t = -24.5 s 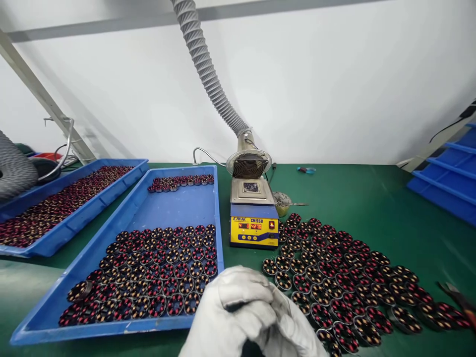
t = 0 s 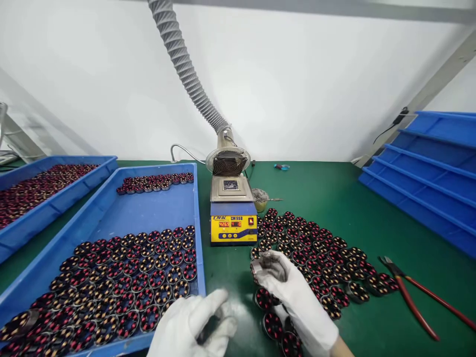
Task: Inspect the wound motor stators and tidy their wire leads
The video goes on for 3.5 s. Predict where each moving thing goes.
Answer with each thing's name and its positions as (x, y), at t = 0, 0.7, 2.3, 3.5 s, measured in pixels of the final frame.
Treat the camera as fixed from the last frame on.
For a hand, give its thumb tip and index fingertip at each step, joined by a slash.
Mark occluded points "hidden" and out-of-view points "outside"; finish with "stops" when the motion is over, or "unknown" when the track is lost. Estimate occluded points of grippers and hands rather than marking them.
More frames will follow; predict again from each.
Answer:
wound motor stator with metal rim: (260, 271) (256, 336) hidden (242, 304)
left hand: (230, 318)/(226, 295) (268, 344)/(261, 312) unknown
right hand: (251, 269)/(254, 258) (258, 317)/(258, 328) (288, 279)/(286, 267) (262, 298)/(244, 282)

